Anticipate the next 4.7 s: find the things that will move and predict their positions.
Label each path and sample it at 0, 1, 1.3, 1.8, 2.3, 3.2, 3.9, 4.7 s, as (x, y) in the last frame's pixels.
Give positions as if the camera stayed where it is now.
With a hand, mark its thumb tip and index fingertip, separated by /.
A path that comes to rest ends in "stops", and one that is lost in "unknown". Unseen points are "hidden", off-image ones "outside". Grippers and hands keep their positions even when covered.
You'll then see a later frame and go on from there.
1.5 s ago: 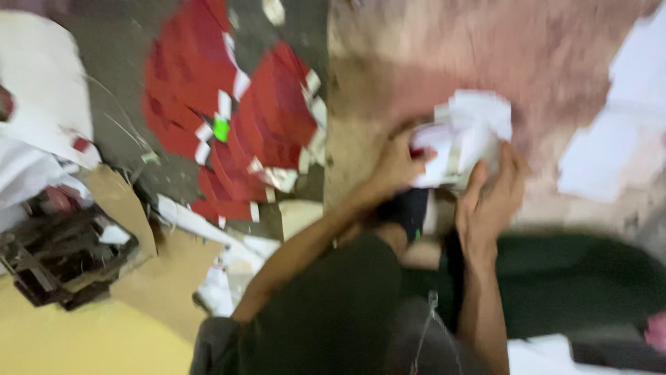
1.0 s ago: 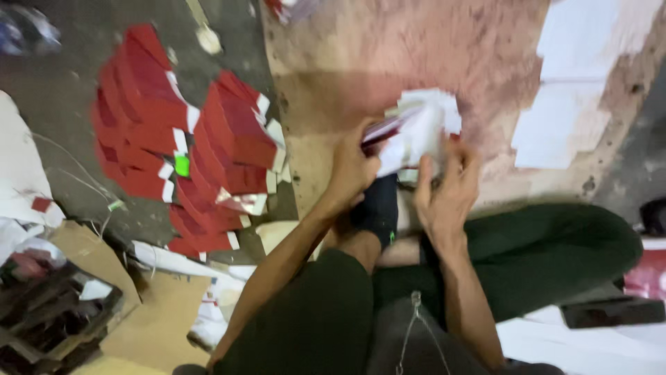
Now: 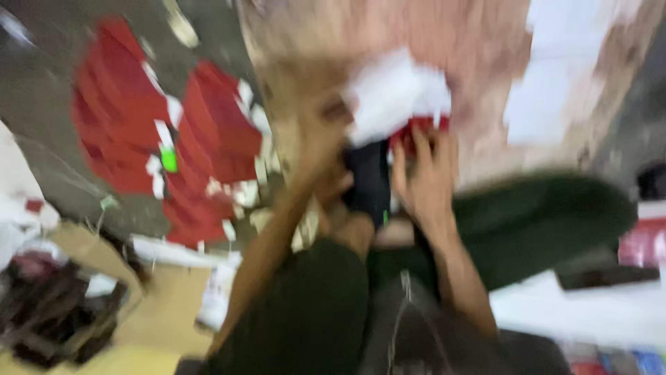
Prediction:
thick stack of red and white cards: (401, 102) (397, 97) (388, 98) (390, 101) (403, 107) (401, 115) (391, 123) (396, 123)
left hand: (365, 123)/(354, 112) (358, 133)/(349, 108) (369, 163)/(363, 124) (363, 113)/(351, 98) (380, 111)/(366, 92) (377, 146)/(375, 131) (365, 121)/(353, 105) (367, 109)/(349, 84)
right hand: (404, 151)/(419, 132) (401, 161)/(413, 141) (399, 155)/(410, 131) (400, 154)/(410, 133) (416, 147)/(429, 122) (400, 151)/(420, 148) (411, 145)/(414, 134) (407, 140)/(417, 118)

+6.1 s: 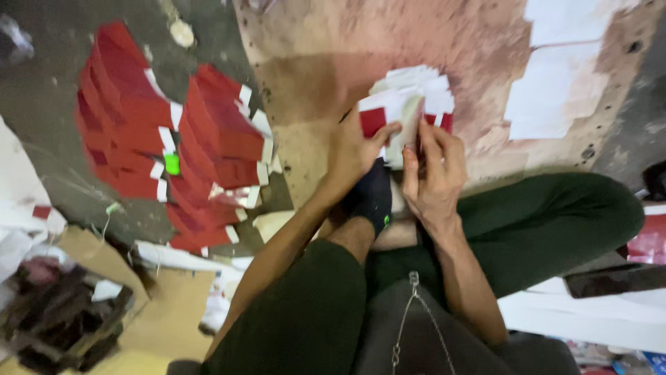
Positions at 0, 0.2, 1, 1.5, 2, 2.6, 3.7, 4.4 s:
left hand: (385, 116)/(368, 98) (383, 116)/(364, 96) (380, 116)/(375, 109) (400, 130)/(404, 93) (408, 145)/(417, 94) (401, 146)/(413, 65) (397, 110)/(402, 93) (422, 156)/(408, 71)
right hand: (407, 139)/(421, 115) (400, 147)/(412, 130) (407, 146)/(418, 133) (424, 147)/(418, 119) (452, 53)/(444, 41) (413, 141)/(431, 116) (419, 109)/(431, 85) (513, 145)/(495, 69)

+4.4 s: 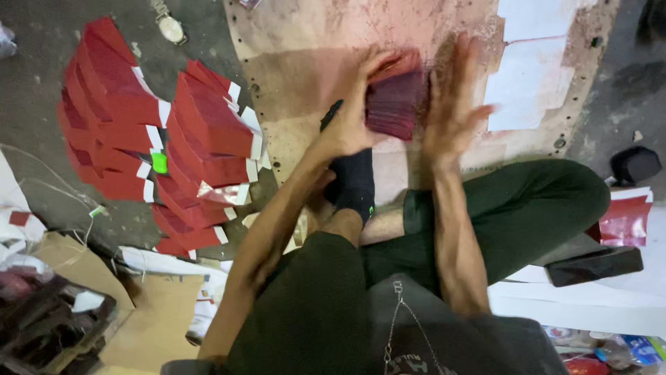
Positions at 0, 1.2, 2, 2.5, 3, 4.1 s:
thick stack of red and white cards: (395, 98) (398, 119) (381, 92) (384, 105) (385, 95) (383, 106)
left hand: (407, 144)/(390, 61) (393, 128)/(385, 98) (398, 125)/(358, 49) (372, 98)/(369, 70) (380, 98)/(369, 65) (376, 101)/(375, 89)
right hand: (490, 124)/(470, 57) (413, 105)/(426, 83) (443, 107)/(460, 44) (374, 127)/(399, 75) (391, 105)/(425, 66) (389, 110)/(403, 74)

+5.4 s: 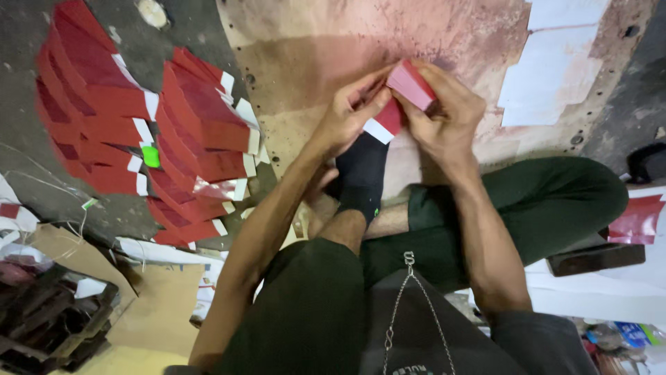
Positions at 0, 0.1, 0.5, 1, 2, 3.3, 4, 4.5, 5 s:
thick stack of red and white cards: (398, 100) (404, 98) (413, 83) (409, 90) (408, 22) outside outside outside outside
round dark brush with wooden top: hidden hidden hidden hidden hidden hidden hidden (656, 21) (646, 9)
left hand: (389, 98)/(397, 73) (388, 93)/(396, 70) (389, 93)/(398, 68) (395, 93)/(403, 80) (348, 69)/(373, 31) (468, 1)/outside (451, 25)/outside (461, 28)/outside (456, 18)/outside
right hand: (414, 95)/(428, 67) (408, 96)/(426, 62) (411, 86)/(426, 57) (413, 87)/(422, 58) (457, 5)/outside (452, 31)/outside (464, 30)/outside outside outside

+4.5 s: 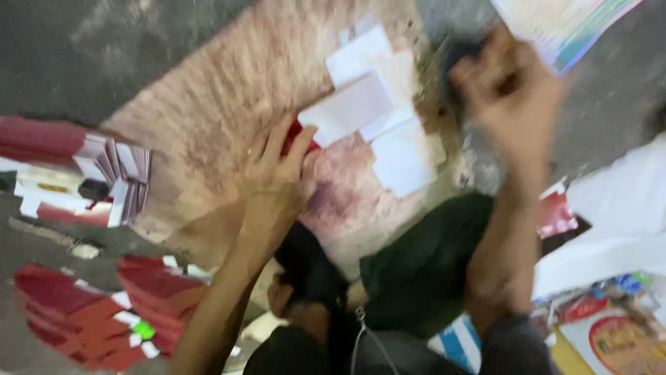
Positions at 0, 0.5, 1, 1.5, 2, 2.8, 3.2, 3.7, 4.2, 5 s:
thick stack of red and white cards: (338, 112) (335, 102) (337, 103) (312, 112) (315, 132) (330, 101) (319, 107) (322, 125) (316, 114) (191, 112)
round dark brush with wooden top: (466, 68) (437, 91) (397, 124) (345, 88) (334, 121) (359, 126) (387, 73) (362, 87) (348, 124) hidden
left hand: (311, 156)/(309, 127) (304, 151)/(307, 115) (319, 144)/(262, 103) (318, 144)/(271, 110) (319, 149)/(278, 109) (311, 143)/(269, 108) (302, 141)/(318, 117) (314, 149)/(262, 114) (304, 147)/(285, 134) (188, 107)/(164, 88)
right hand: (509, 48)/(526, 38) (554, 15)/outside (357, 125)/(376, 85) (351, 116)/(369, 78) (327, 140)/(343, 98) (340, 139)/(355, 100) (384, 107)/(412, 61) (345, 106)/(358, 64) (354, 141)/(383, 108) (310, 166)/(355, 76)

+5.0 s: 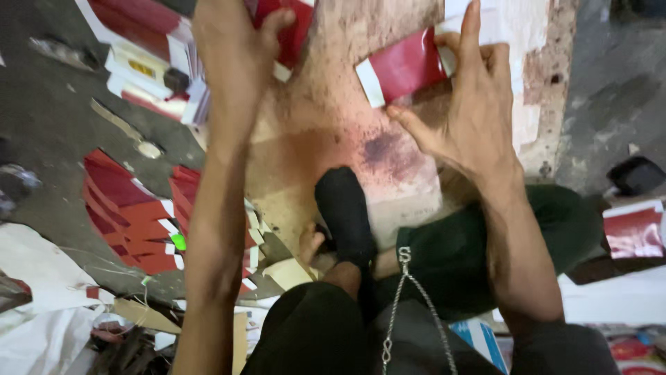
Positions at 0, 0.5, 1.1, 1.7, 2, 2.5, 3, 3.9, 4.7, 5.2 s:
thin stack of red and white cards: (404, 67) (457, 40) (469, 43) (472, 51) (454, 78) (364, 161) (375, 158) (367, 176) (360, 172) (356, 173)
left hand: (290, 11)/outside (424, 52)/(443, 0) (422, 53)/(434, 33) (430, 51)/(441, 18) (432, 108)/(435, 69) (352, 177)/(345, 152) (346, 165)/(356, 146) (350, 198)/(349, 170) (366, 211)/(347, 170) (365, 210)/(346, 170)
right hand: (392, 111)/(489, 8) (467, 85)/(500, 20) (545, 67)/(568, 39) (488, 113)/(497, 99) (465, 127)/(480, 104) (369, 176)/(378, 171) (376, 181)/(391, 174) (389, 155)/(399, 135) (380, 157)/(391, 142) (377, 158)/(387, 143)

